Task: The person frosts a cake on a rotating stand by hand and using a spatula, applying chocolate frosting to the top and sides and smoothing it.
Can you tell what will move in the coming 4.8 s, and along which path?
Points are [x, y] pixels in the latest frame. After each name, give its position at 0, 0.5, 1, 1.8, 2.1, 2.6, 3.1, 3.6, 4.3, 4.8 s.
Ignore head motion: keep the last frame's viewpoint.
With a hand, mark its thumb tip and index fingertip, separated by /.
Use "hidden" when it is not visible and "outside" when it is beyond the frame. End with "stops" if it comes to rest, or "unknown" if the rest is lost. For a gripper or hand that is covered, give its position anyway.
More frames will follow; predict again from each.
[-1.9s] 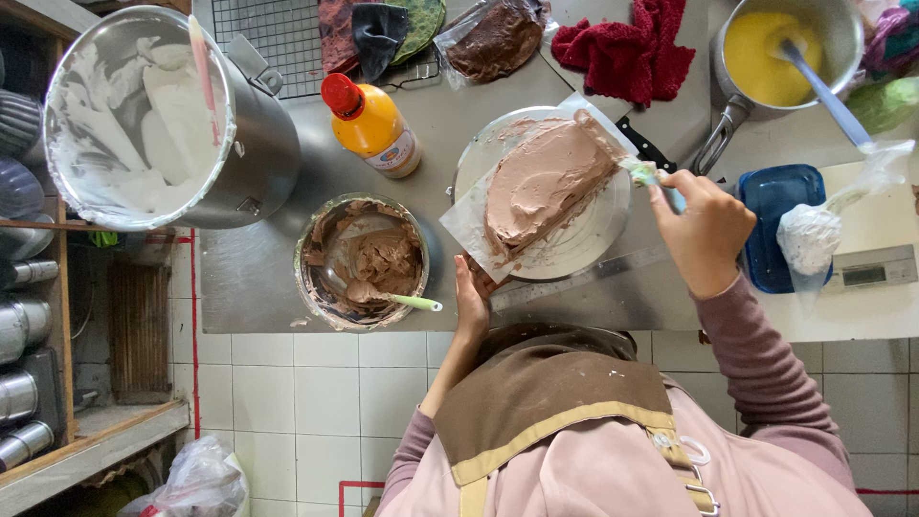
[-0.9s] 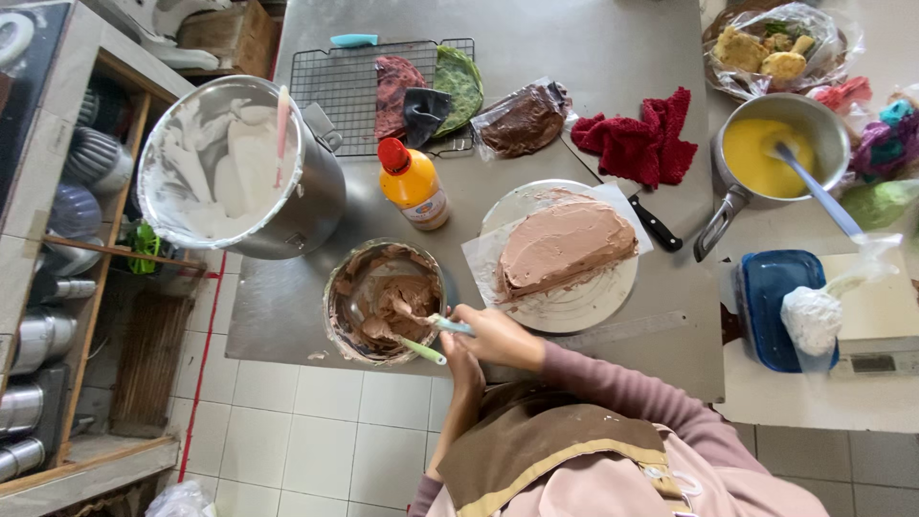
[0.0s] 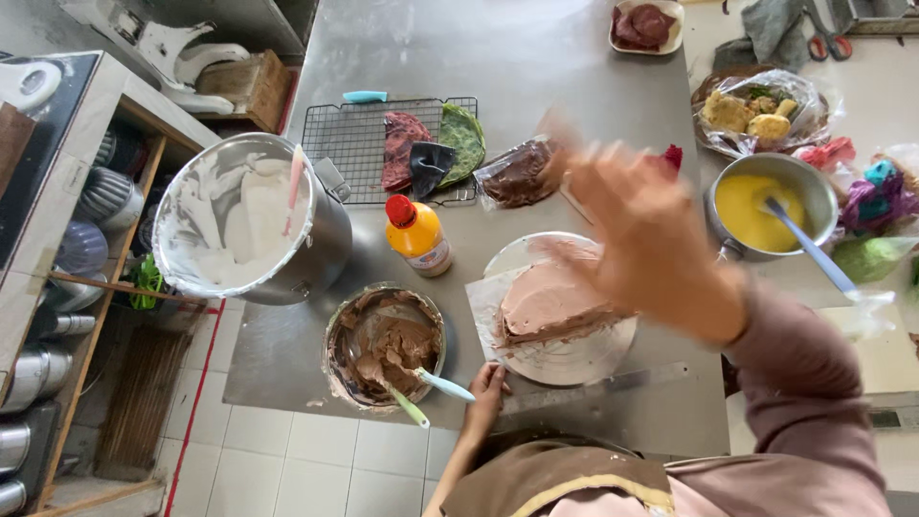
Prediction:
brown half-round crepe layer: [517, 175] [524, 150] [519, 133] [515, 146] [516, 144] [535, 146] [543, 140] [572, 261] [565, 273] [565, 278]
left hand: [501, 367]/[508, 371] [529, 379]/[531, 374] [460, 289]/[472, 269] [492, 167]/[504, 170] [503, 153]/[513, 158] [557, 131]/[529, 76] [535, 127]/[528, 121] [522, 271]/[520, 246] [509, 291]/[492, 269] [511, 298]/[485, 279]
right hand: [534, 241]/[553, 136] [544, 163]/[533, 142] [526, 159]/[515, 117] [538, 131]/[541, 119] [534, 129]/[542, 112] [534, 119]/[524, 110] [562, 183]/[548, 177] [619, 233]/[613, 236] [607, 257]/[619, 236] [607, 261]/[637, 235]

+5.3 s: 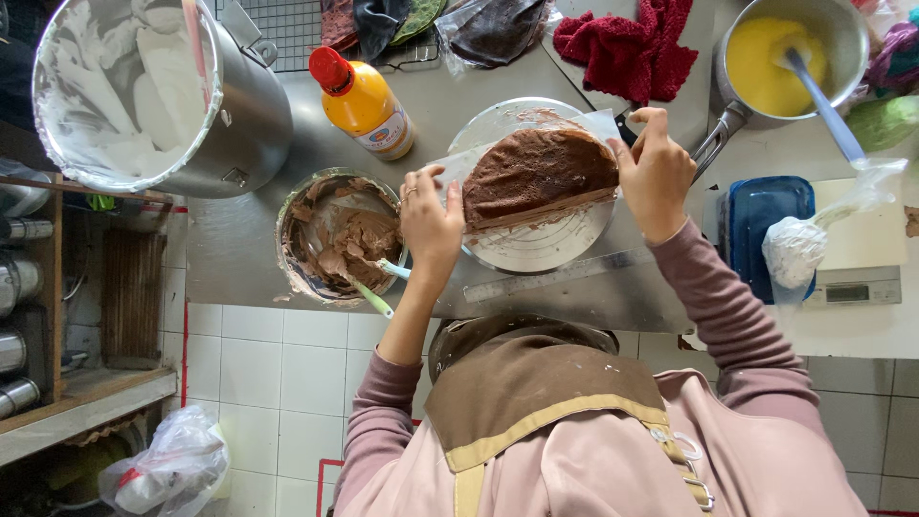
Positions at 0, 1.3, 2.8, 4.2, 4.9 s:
green-handled spatula: [362, 287] [370, 288] [372, 263] [421, 278] [422, 252]
bowl of chocolate frosting: [342, 237] [342, 237] [359, 243] [347, 254] [366, 260]
left hand: [454, 184]/[438, 171] [337, 303]/[312, 301] [378, 302]/[379, 295] [389, 312]/[389, 308] [388, 313]/[392, 307]
right hand: [600, 147]/[630, 126] [418, 339]/[394, 308] [413, 275]/[397, 256] [467, 270]/[451, 268] [474, 270]/[462, 253]

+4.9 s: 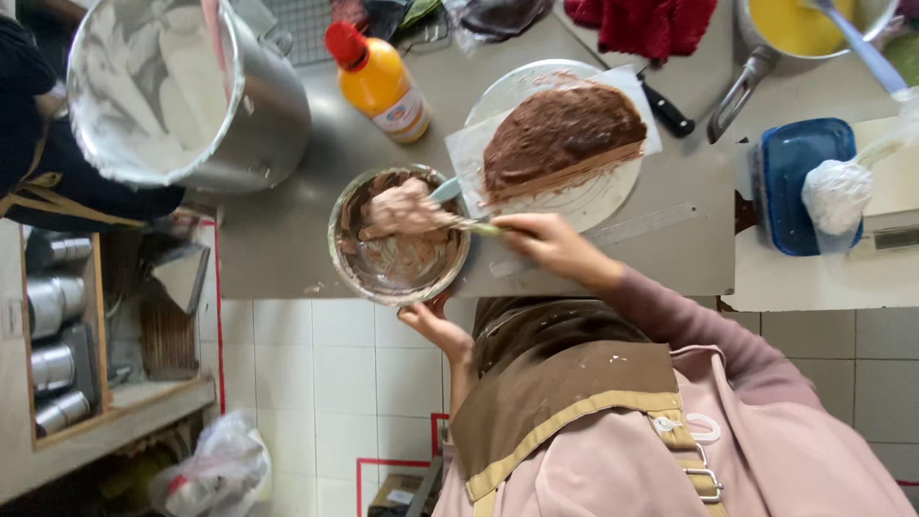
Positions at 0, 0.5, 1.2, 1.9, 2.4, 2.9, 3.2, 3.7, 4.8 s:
blue-handled offset spatula: [435, 197] [435, 197] [435, 197] [414, 213] [406, 211] [614, 165] [656, 120] [631, 155] [611, 158]
green-handled spatula: [457, 223] [585, 171] [622, 192] [412, 250] stops
brown half-round crepe layer: [563, 132] [563, 132] [563, 132] [563, 132] [563, 132] [563, 132] [562, 146] [563, 151] [553, 145]
bowl of chocolate frosting: [399, 236] [391, 232] [375, 220] stops
left hand: [419, 295]/[422, 288] [413, 296]/[426, 286] [399, 311]/[422, 293] [373, 314]/[398, 300] [342, 290]/[353, 289] [493, 249]/[510, 255] [472, 236]/[514, 256] [459, 239]/[496, 223] [467, 240]/[500, 223]
right hand: [508, 240]/[493, 225] [626, 201]/[626, 200] [661, 228]/[666, 230] [443, 241]/[434, 218] [422, 227]/[418, 198] [635, 190]/[611, 185] [673, 140]/[681, 136] [657, 177]/[656, 156] [637, 170]/[644, 159]

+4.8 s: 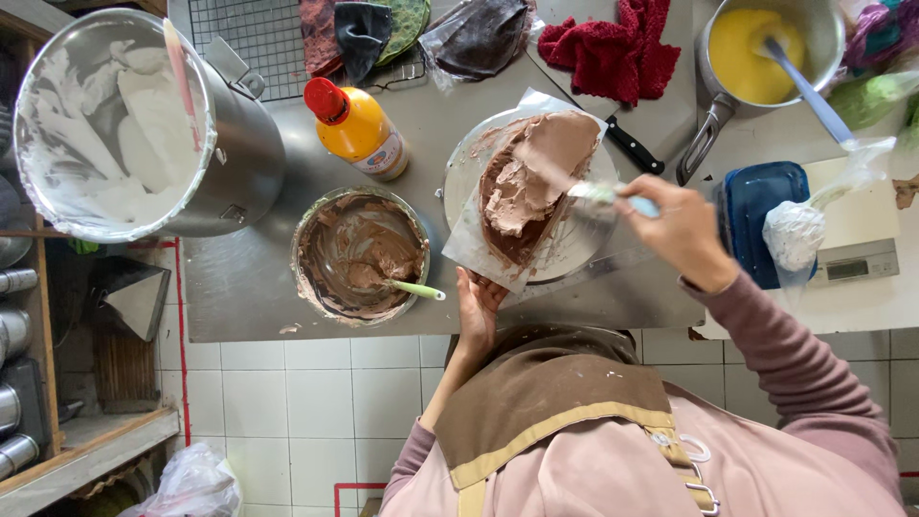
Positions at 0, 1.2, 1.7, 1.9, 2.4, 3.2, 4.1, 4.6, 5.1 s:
blue-handled offset spatula: [592, 192] [547, 210] [565, 207] [558, 212] [564, 185] [607, 137] [580, 200] [568, 242] [558, 240]
left hand: [455, 270]/[487, 250] [447, 267]/[476, 246] [445, 267]/[471, 246] [444, 266]/[465, 242] [448, 264]/[470, 242] [449, 264]/[475, 245] [446, 263]/[467, 243] [444, 262]/[462, 241] [444, 265]/[457, 241]
right hand: [617, 203]/[624, 192] [571, 215]/[579, 204] [586, 214]/[590, 202] [582, 223]/[585, 210] [582, 193]/[590, 190] [623, 147]/[639, 143] [600, 218]/[613, 216] [598, 255]/[604, 244] [582, 258]/[586, 248]

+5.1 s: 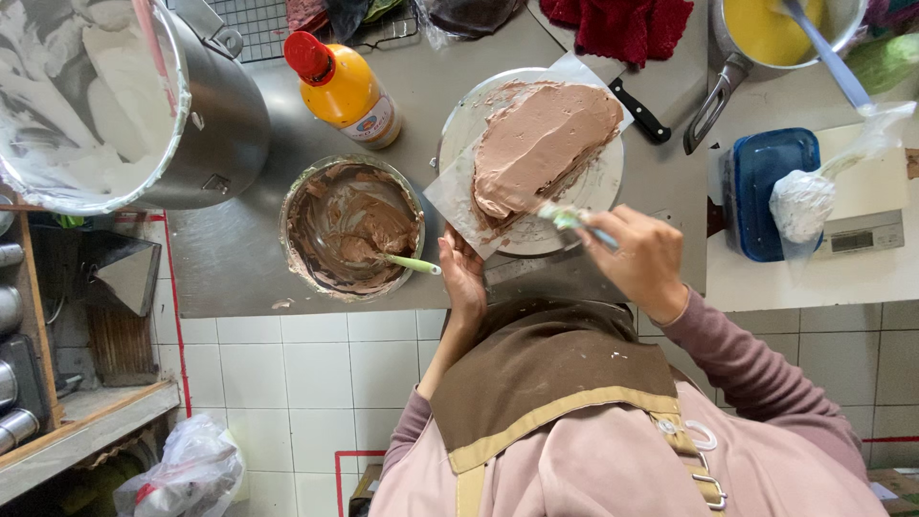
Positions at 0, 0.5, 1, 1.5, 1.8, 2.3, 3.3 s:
blue-handled offset spatula: [557, 215] [573, 201] [581, 191] [562, 223] [569, 216] [619, 162] [583, 142]
right hand: [582, 234]/[587, 224] [595, 227]/[603, 222] [611, 199]/[622, 191] [582, 240]/[591, 233] [602, 221]/[609, 216] [632, 190]/[647, 191] [605, 155]/[622, 154]

